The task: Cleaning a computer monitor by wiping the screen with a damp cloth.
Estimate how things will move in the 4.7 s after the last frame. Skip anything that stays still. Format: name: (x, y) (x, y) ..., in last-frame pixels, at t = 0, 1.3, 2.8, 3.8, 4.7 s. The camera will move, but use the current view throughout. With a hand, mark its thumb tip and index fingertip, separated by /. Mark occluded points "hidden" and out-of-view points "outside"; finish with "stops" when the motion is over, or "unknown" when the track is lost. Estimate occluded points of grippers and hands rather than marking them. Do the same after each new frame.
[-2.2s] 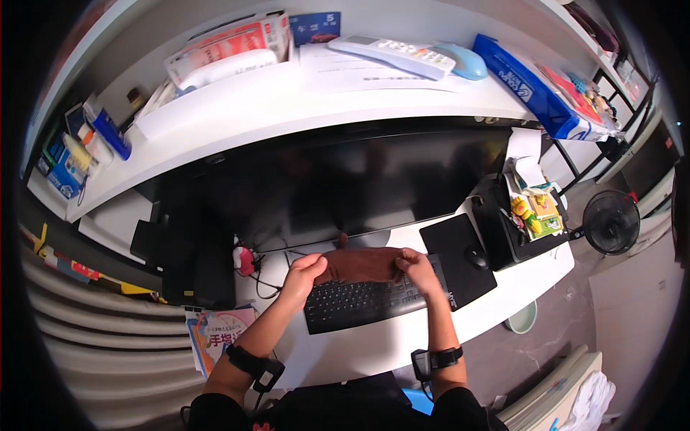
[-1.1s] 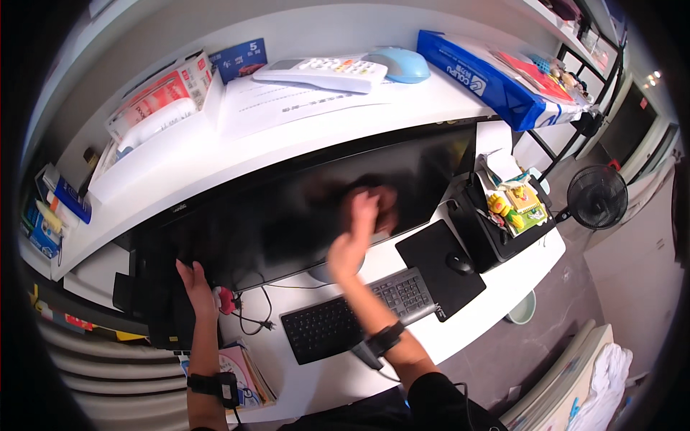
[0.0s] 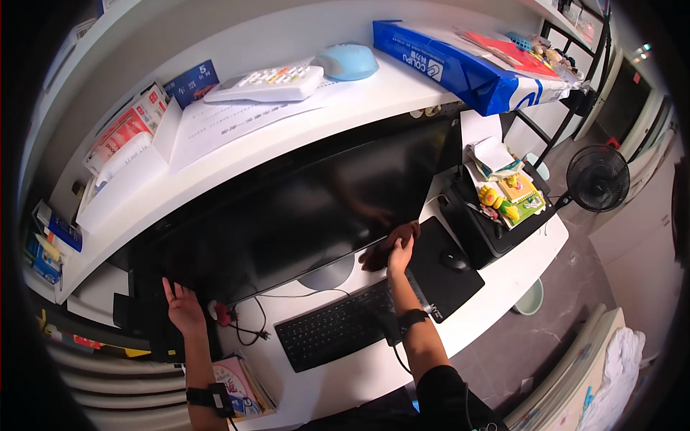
brown cleaning cloth: (390, 245) (425, 198) (414, 178) (443, 161) (427, 204)
left hand: (177, 302)/(166, 277) (163, 295)/(167, 297) (158, 275)/(165, 260) stops
right hand: (399, 237)/(410, 230) (409, 210)/(425, 194) (421, 161)/(439, 152) (430, 181)/(435, 162) (420, 213)/(426, 202)

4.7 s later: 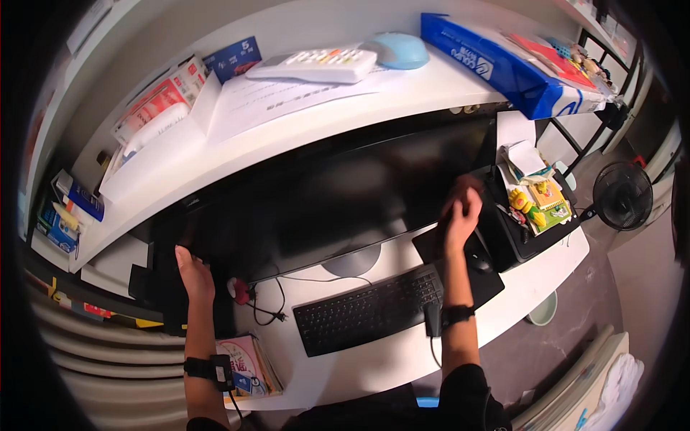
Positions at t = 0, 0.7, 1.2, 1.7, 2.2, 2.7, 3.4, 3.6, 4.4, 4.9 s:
brown cleaning cloth: (459, 200) (324, 276) (360, 242) (353, 265) (265, 285) (299, 235) (252, 233) (267, 263) (257, 274) (222, 239)
left hand: (179, 245)/(190, 231) (182, 245)/(193, 236) (186, 245)/(195, 235) (194, 251)/(201, 239) (199, 253)/(202, 240) (210, 261)/(212, 247) (214, 263)/(216, 248) (218, 264)/(218, 248) (214, 273)/(227, 257) (216, 271)/(229, 257)
right hand: (451, 209)/(459, 199) (328, 272)/(335, 261) (351, 245)/(363, 238) (359, 252)/(367, 245) (267, 277)/(273, 269) (295, 242)/(298, 229) (254, 245)/(246, 226) (270, 275)/(259, 262) (262, 284)/(246, 277) (234, 248)/(214, 238)

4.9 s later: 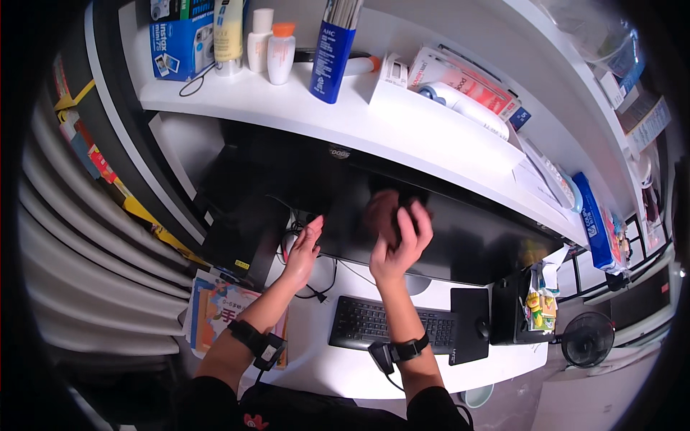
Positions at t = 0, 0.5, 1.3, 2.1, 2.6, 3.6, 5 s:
brown cleaning cloth: (388, 215) (342, 251) (414, 222) (352, 183) (464, 228) (551, 249) (443, 290)
left hand: (309, 227)/(321, 219) (305, 233)/(318, 227) (314, 227)/(318, 215) (319, 229)/(320, 215) (313, 225)/(312, 212) (310, 216)/(301, 198) (318, 221)/(306, 196)
right hand: (386, 228)/(393, 213) (336, 271)/(327, 251) (416, 228)/(420, 203) (364, 186)/(365, 162) (479, 221)/(484, 204) (550, 255)/(561, 246) (434, 288)/(439, 281)

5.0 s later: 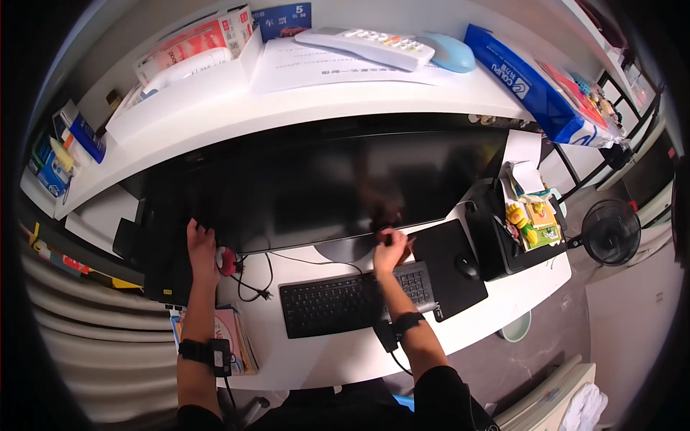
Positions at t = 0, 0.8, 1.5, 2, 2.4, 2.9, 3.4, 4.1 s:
brown cleaning cloth: (395, 242) (359, 237) (361, 291) (389, 299) (395, 304) (397, 308) (389, 303) (372, 223)
left hand: (211, 231)/(197, 214) (221, 234)/(207, 214) (206, 247)/(201, 226) (197, 231)/(201, 230) (195, 233)/(207, 230) (199, 240)/(204, 231) (198, 235)/(206, 234) (186, 225)/(187, 229)
right hand: (385, 243)/(385, 234) (355, 232)/(366, 230) (370, 282)/(375, 273) (407, 290)/(409, 282) (409, 297)/(413, 288) (409, 299)/(413, 292) (401, 292)/(405, 285) (370, 218)/(383, 213)

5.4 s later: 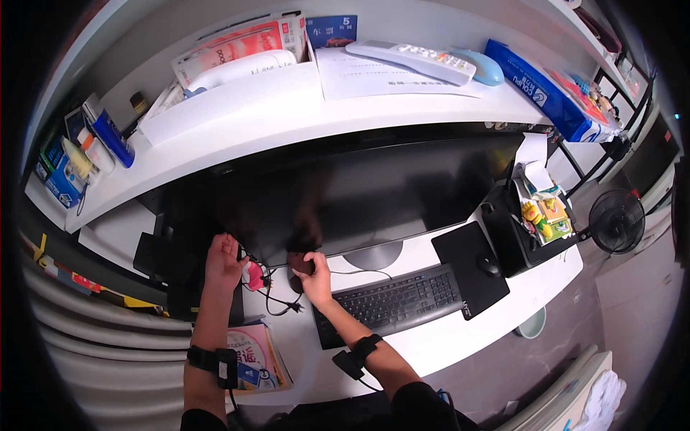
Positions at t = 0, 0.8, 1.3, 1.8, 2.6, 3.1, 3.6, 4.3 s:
brown cleaning cloth: (301, 265) (287, 256) (274, 218) (287, 272) (306, 252) (274, 223) (283, 253) (212, 186)
left hand: (223, 234)/(223, 238) (227, 235)/(231, 234) (232, 234)/(238, 232) (234, 234)/(239, 232) (232, 235)/(236, 236) (227, 243)/(227, 248) (228, 251)/(227, 257) (224, 250)/(236, 238)
right hand: (296, 269)/(306, 261) (289, 264)/(285, 257) (273, 228)/(263, 219) (300, 279)/(286, 272) (308, 265)/(299, 260) (286, 225)/(268, 217) (281, 270)/(271, 264) (225, 192)/(202, 174)

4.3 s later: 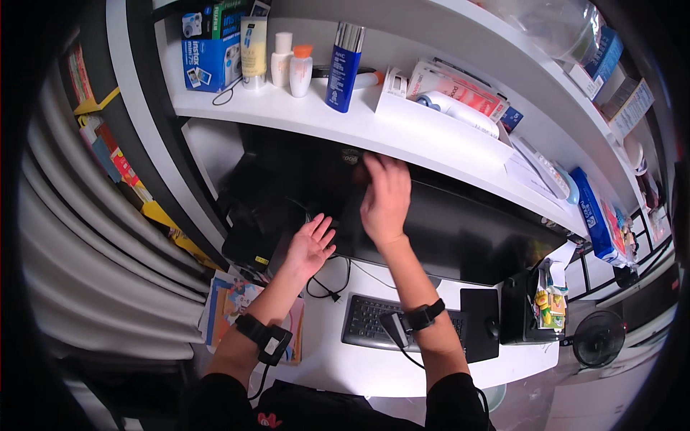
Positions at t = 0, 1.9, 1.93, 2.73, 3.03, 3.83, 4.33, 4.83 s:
brown cleaning cloth: (370, 169) (551, 242) (551, 243) (487, 284) (508, 276) (456, 278) (359, 275) (398, 247)
left hand: (313, 221)/(324, 216) (337, 221)/(332, 192) (337, 221)/(331, 192) (335, 225)/(327, 194) (341, 227)/(334, 196) (351, 231)/(341, 196) (336, 218)/(332, 199) (337, 219)/(334, 198)
right hand: (374, 180)/(370, 156) (552, 246)/(558, 234) (551, 250)/(559, 238) (488, 284)/(498, 280) (503, 280)/(511, 276) (469, 276)/(478, 273) (371, 272)/(383, 262) (401, 250)/(410, 244)

